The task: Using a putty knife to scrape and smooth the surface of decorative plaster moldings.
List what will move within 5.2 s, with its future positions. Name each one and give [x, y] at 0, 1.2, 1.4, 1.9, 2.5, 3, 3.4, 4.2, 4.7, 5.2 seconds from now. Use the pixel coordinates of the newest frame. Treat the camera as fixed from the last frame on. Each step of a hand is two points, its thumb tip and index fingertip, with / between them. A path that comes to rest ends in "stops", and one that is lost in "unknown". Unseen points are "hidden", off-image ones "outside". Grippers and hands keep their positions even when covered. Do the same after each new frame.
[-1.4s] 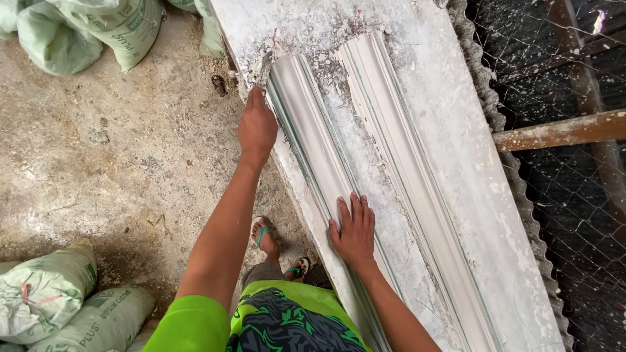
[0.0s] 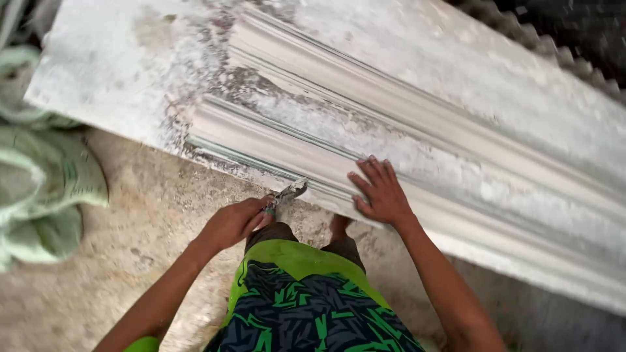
putty knife with patterned handle: [280, 199] [340, 203] [294, 187] [411, 232] [389, 217] [535, 276] [556, 292] outside outside outside
left hand: [264, 215]/[269, 203] [312, 214]/[328, 212] [268, 199]/[281, 198] [389, 240]/[397, 240] [368, 225]/[375, 225] [517, 281]/[520, 282] [541, 298]/[548, 287] [625, 319]/outside outside outside
right hand: [352, 197]/[348, 175] [382, 294]/[391, 288] [387, 321]/[396, 313] [404, 312]/[409, 306] outside outside outside outside outside outside

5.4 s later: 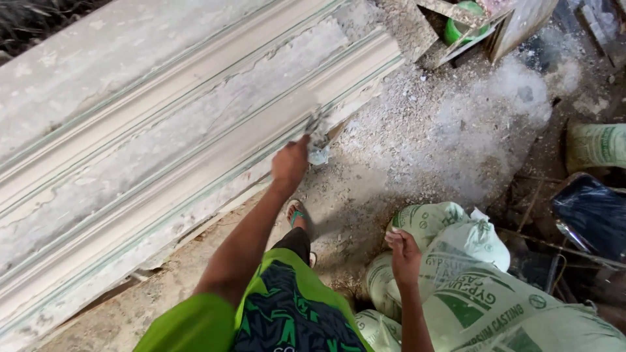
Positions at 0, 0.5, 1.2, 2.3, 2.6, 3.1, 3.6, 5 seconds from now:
putty knife with patterned handle: [309, 131] [361, 92] [440, 45] [396, 71] [412, 25] [322, 38] [339, 33] [339, 311]
left hand: [304, 149]/[311, 139] [353, 114]/[361, 104] [432, 65]/[444, 41] [397, 88]/[399, 79] [408, 38]/[404, 34] [308, 51]/[317, 41] [336, 33]/[337, 35] [350, 303]/[338, 313]
right hand: [398, 236]/[394, 231] [414, 172]/[409, 169] [468, 87]/[459, 89] [487, 86]/[480, 85] [491, 87]/[484, 85] [503, 121]/[495, 121] [507, 104]/[499, 103] [396, 118]/[388, 119]

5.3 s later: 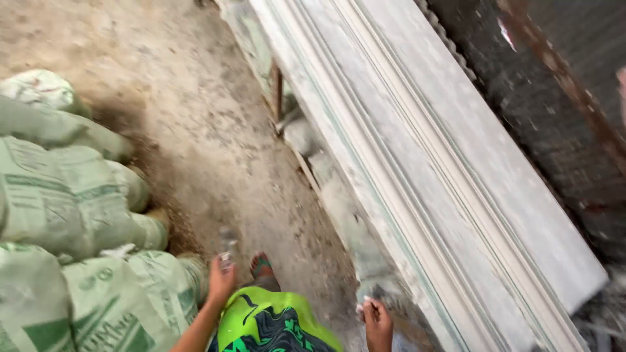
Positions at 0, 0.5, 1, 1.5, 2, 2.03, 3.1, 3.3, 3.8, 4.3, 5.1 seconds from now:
putty knife with patterned handle: [227, 254] [203, 122] [170, 16] outside outside outside outside outside outside outside outside
left hand: [235, 261]/[222, 250] [204, 133]/[206, 133] [171, 14]/[178, 25] outside outside outside outside outside outside outside outside
right hand: [367, 303]/[367, 298] [252, 152]/[253, 152] [221, 24]/[229, 27] outside outside outside outside outside outside outside outside

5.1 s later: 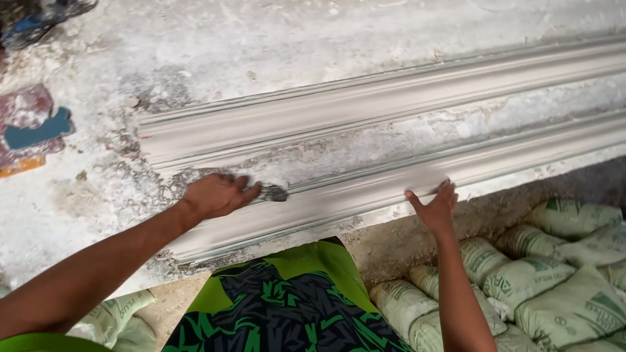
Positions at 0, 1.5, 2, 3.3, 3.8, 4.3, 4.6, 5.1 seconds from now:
putty knife with patterned handle: [261, 194] [546, 123] [494, 138] outside outside outside outside outside
left hand: [245, 201]/[256, 188] [535, 123]/[534, 121] [490, 142]/[491, 131] outside outside outside outside outside
right hand: [404, 194]/[447, 182] [496, 197]/[505, 174] [599, 164]/[599, 155] outside outside outside outside outside

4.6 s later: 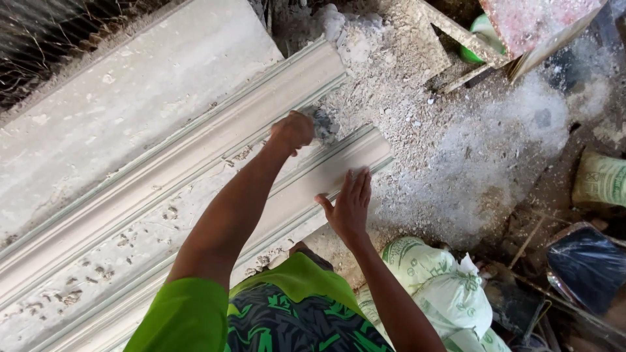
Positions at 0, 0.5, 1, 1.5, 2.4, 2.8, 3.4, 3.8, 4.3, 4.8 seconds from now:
putty knife with patterned handle: [313, 125] [317, 124] [182, 248] outside outside outside outside outside outside outside
left hand: [307, 130]/[298, 133] [308, 136]/[307, 135] [187, 265]/[176, 242] outside outside outside outside outside outside outside
right hand: [314, 198]/[350, 172] [315, 197]/[350, 171] [322, 199]/[349, 169] [108, 344]/[94, 327] outside outside outside outside outside outside

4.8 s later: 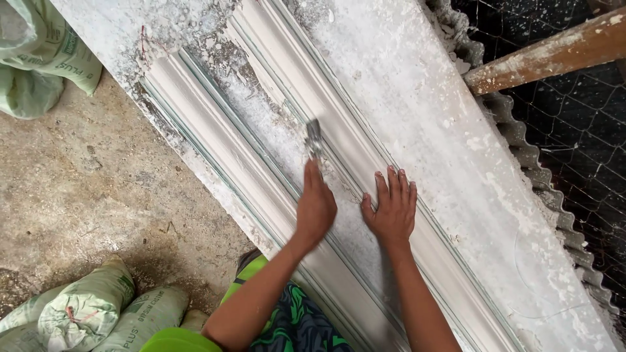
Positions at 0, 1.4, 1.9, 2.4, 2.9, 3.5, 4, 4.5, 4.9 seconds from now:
putty knife with patterned handle: [314, 151] [240, 53] [273, 180] [271, 148] [300, 133] [326, 167] [326, 163] [406, 268] [413, 283]
left hand: [325, 190]/[315, 161] [255, 90]/[242, 60] [264, 201]/[262, 178] [259, 161]/[265, 141] [276, 132]/[286, 136] [302, 166]/[314, 171] [299, 163]/[311, 166] [393, 266]/[397, 268] [398, 281]/[404, 281]
right hand: [366, 194]/[376, 173] [364, 191]/[373, 170] [366, 197]/[376, 176] [381, 279]/[402, 266] [334, 293]/[375, 303] [337, 294]/[382, 311] [341, 296]/[382, 323] [344, 303]/[390, 328] outside

